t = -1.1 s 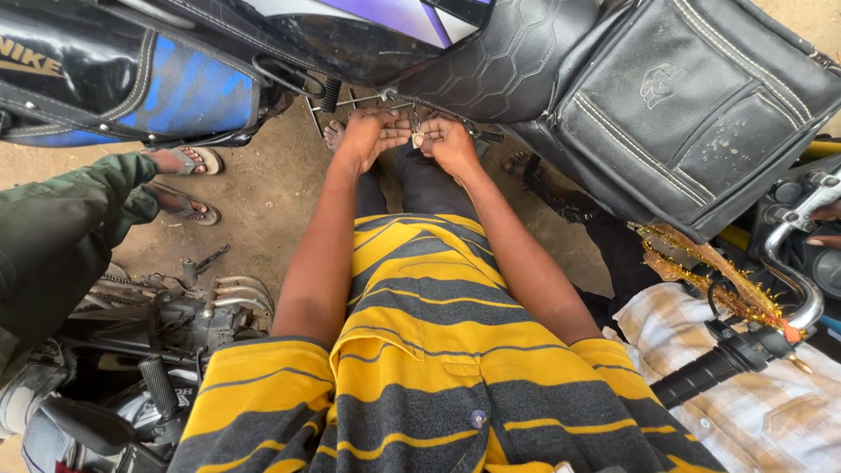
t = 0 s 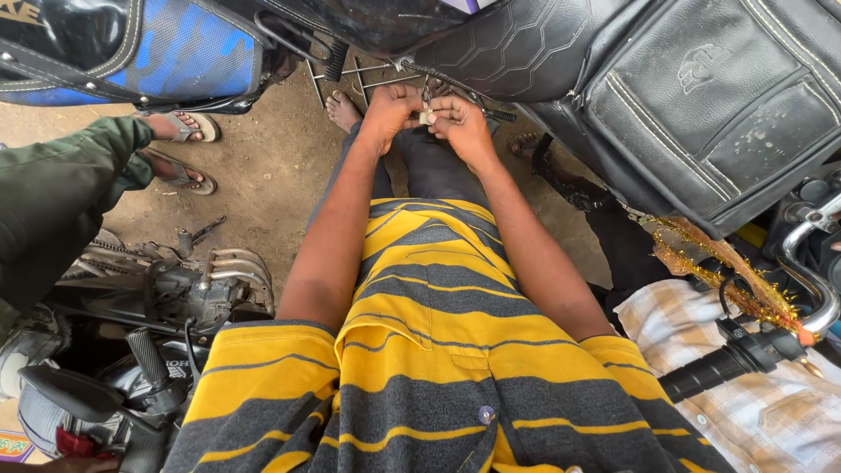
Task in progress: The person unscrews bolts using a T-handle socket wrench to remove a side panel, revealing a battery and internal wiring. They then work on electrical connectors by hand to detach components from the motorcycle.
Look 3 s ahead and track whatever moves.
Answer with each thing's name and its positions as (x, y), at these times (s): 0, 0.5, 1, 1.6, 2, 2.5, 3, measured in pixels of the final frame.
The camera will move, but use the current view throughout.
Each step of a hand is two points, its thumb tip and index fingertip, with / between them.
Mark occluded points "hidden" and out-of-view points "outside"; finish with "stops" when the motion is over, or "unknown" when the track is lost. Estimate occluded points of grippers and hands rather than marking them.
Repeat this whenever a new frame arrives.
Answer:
white electrical connector with wires: (427, 117) (413, 113) (411, 112) (402, 106) (401, 106) (400, 105) (410, 110)
left hand: (424, 101)/(424, 100) (405, 98)/(413, 100) (408, 97)/(412, 106) (401, 94)/(404, 100) (402, 92)/(405, 99) (401, 90)/(403, 98) (411, 99)/(409, 97)
right hand: (431, 119)/(430, 108) (429, 104)/(425, 98) (427, 92)/(419, 95) (423, 98)/(417, 98) (421, 92)/(415, 95) (422, 98)/(415, 96) (425, 89)/(421, 91)

